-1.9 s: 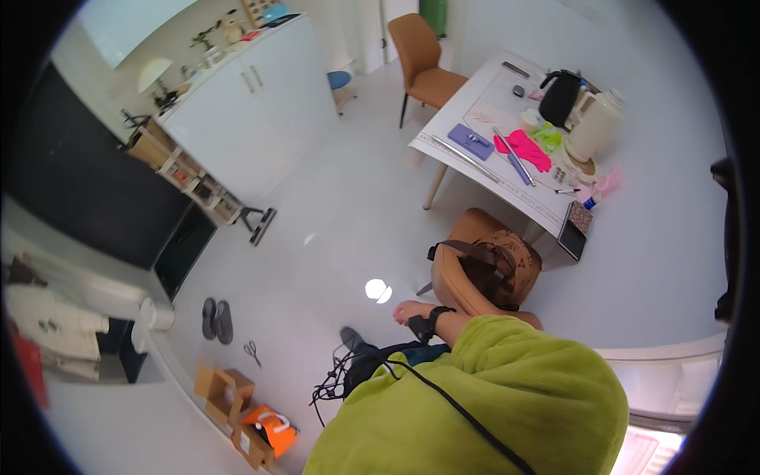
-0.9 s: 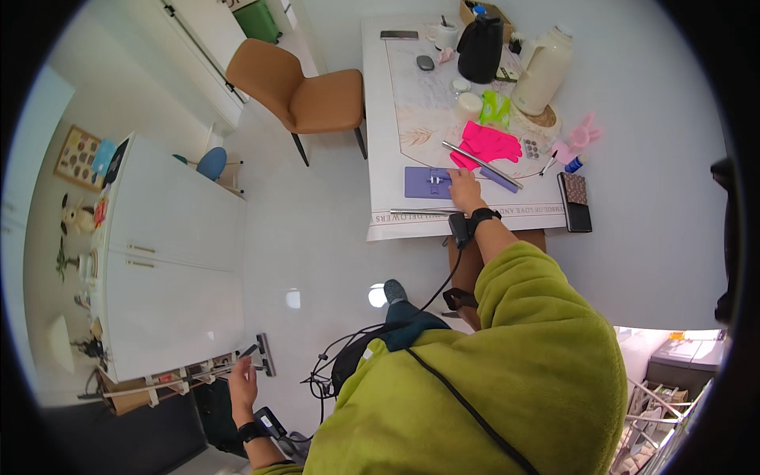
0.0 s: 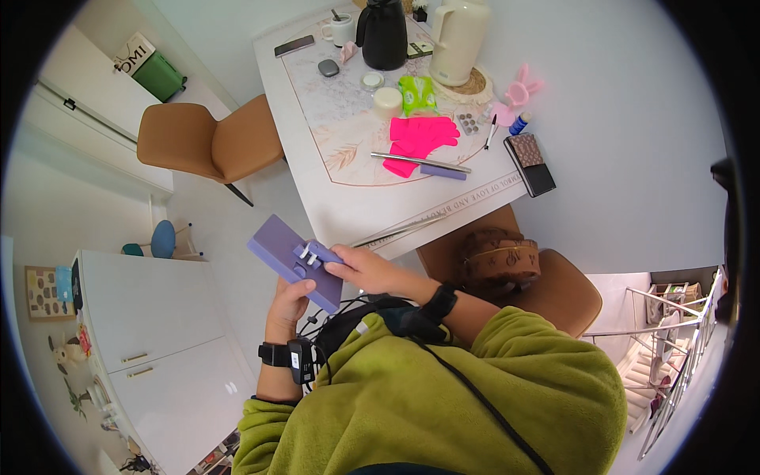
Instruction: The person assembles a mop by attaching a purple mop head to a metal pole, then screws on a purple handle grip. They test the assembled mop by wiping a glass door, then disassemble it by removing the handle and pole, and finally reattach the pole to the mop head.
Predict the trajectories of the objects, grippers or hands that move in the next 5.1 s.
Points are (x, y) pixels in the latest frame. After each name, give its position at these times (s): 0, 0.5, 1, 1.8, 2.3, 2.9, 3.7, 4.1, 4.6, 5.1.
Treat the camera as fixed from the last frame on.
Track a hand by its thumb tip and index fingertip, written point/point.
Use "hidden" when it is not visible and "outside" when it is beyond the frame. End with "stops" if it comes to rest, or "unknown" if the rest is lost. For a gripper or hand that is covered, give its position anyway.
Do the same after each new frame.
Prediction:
purple mop head: (297, 261) (279, 272) (331, 252) (285, 244) (196, 322) (183, 357) (185, 367) (227, 345) (219, 342) (219, 322)
metal pole section: (401, 230) (401, 230) (401, 230) (404, 231) (326, 196) (310, 265) (317, 266) (303, 252) (404, 236) (361, 232)
left hand: (311, 280)/(313, 240) (303, 311)/(296, 253) (330, 302)/(257, 217) (293, 283)/(236, 239) (186, 355)/(183, 279) (188, 395)/(172, 311) (193, 402)/(175, 324) (232, 373)/(224, 311) (215, 372)/(213, 301) (220, 360)/(227, 277)
right hand: (327, 269)/(329, 263) (332, 274)/(320, 256) (331, 264)/(319, 244) (426, 234)/(426, 223) (401, 200)/(393, 182) (400, 230)/(379, 201) (394, 234)/(381, 205) (333, 259)/(327, 239) (325, 272)/(317, 250) (302, 299)/(288, 283)

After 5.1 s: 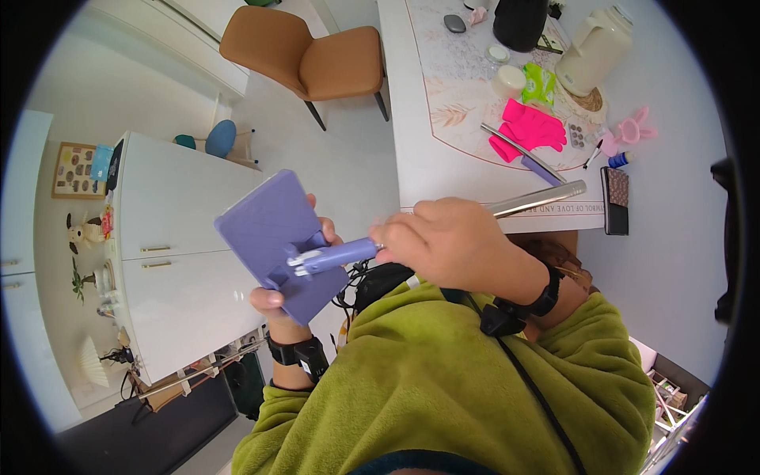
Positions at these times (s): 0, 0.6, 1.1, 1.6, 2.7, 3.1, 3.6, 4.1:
purple mop head: (283, 247) (289, 227) (288, 223) (315, 225) (312, 148) (233, 171) (230, 176) (196, 221)
metal pole section: (496, 209) (510, 201) (485, 219) (479, 229) (408, 215) (402, 219) (384, 248) (346, 210)
left hand: (278, 296)/(311, 199) (296, 271)/(313, 184) (305, 274)/(315, 199) (327, 272)/(331, 206) (355, 181)/(379, 186) (273, 186)/(305, 188) (257, 203)/(285, 205) (207, 225)/(227, 223)
right hand: (395, 252)/(390, 232) (417, 240)/(407, 202) (403, 242)/(398, 237) (395, 256)/(393, 230) (394, 226)/(403, 200) (407, 235)/(413, 211) (403, 251)/(386, 269) (521, 158)/(527, 150)

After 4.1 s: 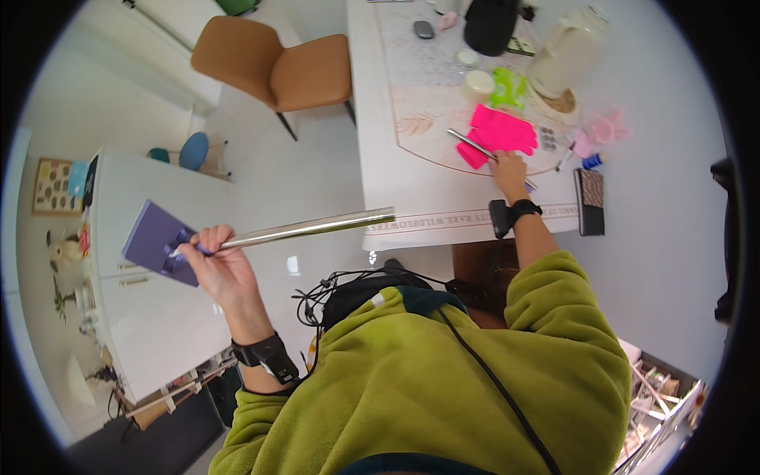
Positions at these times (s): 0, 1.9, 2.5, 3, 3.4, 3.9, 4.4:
purple mop head: (164, 243) (154, 282) (164, 319) (162, 327) (143, 325) (127, 381) outside
metal pole section: (309, 227) (275, 228) (246, 246) (251, 275) (267, 326) (215, 372) (204, 439)
metal pole section: (492, 157) (488, 155) (495, 138) (479, 173) (346, 177) (148, 329) (204, 398)
purple handle grip: (508, 181) (508, 181) (508, 181) (474, 181) (314, 224) (165, 356) (190, 465)
left hand: (175, 247)/(193, 245) (163, 272)/(181, 265) (163, 307)/(176, 301) (162, 317)/(177, 315) (166, 319)/(183, 323) (152, 359)/(158, 372) outside
right hand: (491, 163)/(497, 155) (502, 169)/(506, 163) (508, 176)/(519, 165) (490, 200)/(494, 191) (354, 229)/(350, 229) (190, 338)/(203, 335) (222, 374)/(202, 368)

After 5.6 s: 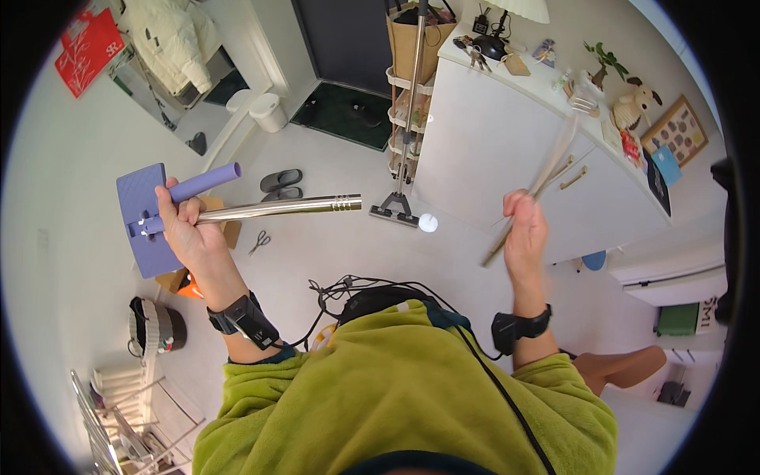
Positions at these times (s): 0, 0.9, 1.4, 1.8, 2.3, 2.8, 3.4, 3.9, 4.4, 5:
purple mop head: (147, 221) (152, 287) (142, 321) (128, 326) (120, 331) (116, 334) (133, 395) (124, 421) outside outside
metal pole section: (278, 207) (287, 241) (253, 256) (247, 270) (232, 273) (234, 290) (215, 319) (169, 365) (177, 422) (146, 413)
metal pole section: (537, 186) (471, 187) (412, 177) (396, 214) (377, 223) (381, 246) (327, 241) (253, 291) (205, 345) (149, 337)
purple handle grip: (202, 183) (198, 233) (173, 262) (167, 265) (152, 264) (153, 277) (145, 330) (125, 375) (143, 444) (118, 443)
left hand: (157, 191)/(168, 186) (152, 256)/(164, 243) (139, 289)/(146, 281) (134, 285)/(144, 292) (123, 289)/(132, 291) (122, 298)/(131, 305) (127, 355)/(135, 360) (120, 391)/(128, 397) (152, 457)/(158, 462) (145, 467)/(150, 470)
right hand: (513, 203)/(509, 204) (467, 183)/(440, 182) (458, 169)/(492, 132) (439, 213)/(441, 199) (426, 219)/(418, 213) (408, 232)/(400, 220) (364, 232)/(348, 214) (287, 273)/(280, 268) (198, 318)/(182, 309) (146, 312)/(142, 309)

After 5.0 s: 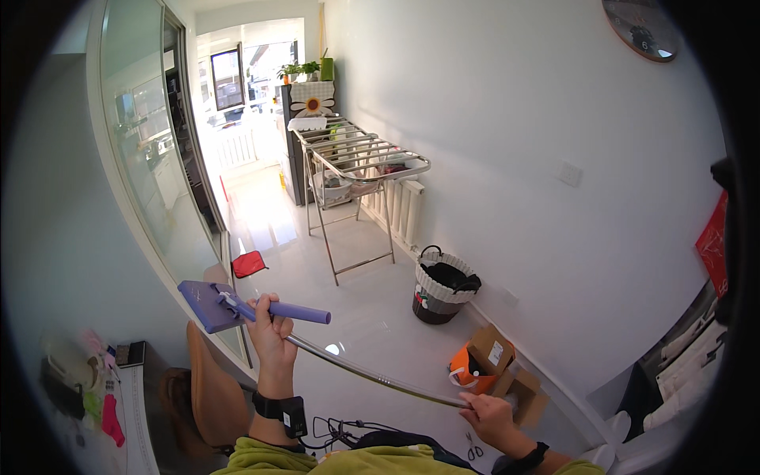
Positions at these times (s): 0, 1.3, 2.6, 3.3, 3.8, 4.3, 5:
purple mop head: (211, 304) (289, 307) (161, 311) (162, 310) (174, 301) (203, 293) (298, 314)
metal pole section: (335, 361) (403, 353) (248, 338) (242, 341) (252, 336) (294, 326) (407, 331)
metal pole section: (430, 397) (432, 365) (423, 345) (419, 353) (425, 358) (435, 344) (482, 344)
purple handle grip: (293, 312) (412, 308) (510, 335) (508, 345) (512, 352) (505, 349) (530, 346)
left hand: (264, 297)/(258, 304) (337, 298)/(342, 302) (155, 295)/(179, 299) (156, 289)/(178, 299) (177, 279)/(193, 293) (207, 280)/(232, 288) (341, 281)/(353, 312)
right hand: (459, 412)/(465, 403) (423, 316)/(415, 299) (505, 345)/(510, 330) (503, 356)/(504, 339) (503, 361)/(503, 343) (500, 358)/(501, 340) (433, 354)/(457, 350)

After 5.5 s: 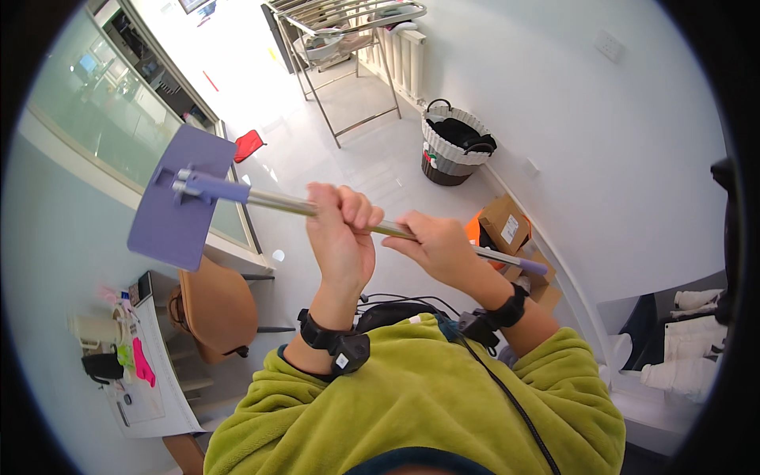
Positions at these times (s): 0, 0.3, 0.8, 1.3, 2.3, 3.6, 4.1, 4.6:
purple mop head: (182, 197) (166, 200) (178, 171) (205, 169) (228, 182) (215, 185) (157, 171) (128, 157)
metal pole section: (323, 213) (304, 215) (311, 209) (326, 193) (348, 217) (333, 229) (299, 212) (267, 178)
metal pole section: (465, 247) (461, 239) (403, 250) (415, 236) (438, 243) (387, 246) (413, 241) (421, 206)
purple handle grip: (532, 267) (530, 249) (515, 269) (503, 283) (546, 278) hidden (490, 262) hidden
left hand: (295, 175)/(324, 206) (246, 185)/(282, 214) (296, 175)/(318, 217) (298, 170)/(269, 173) (250, 218)/(208, 191) (271, 181)/(298, 212) (244, 169)/(267, 205) (190, 143)/(214, 169)
right hand: (394, 243)/(413, 235) (413, 223)/(437, 232) (408, 264)/(431, 270) (422, 253)/(440, 252) (458, 264)/(475, 264) (375, 259)/(403, 260) (402, 247)/(426, 250) (467, 227)/(480, 219)

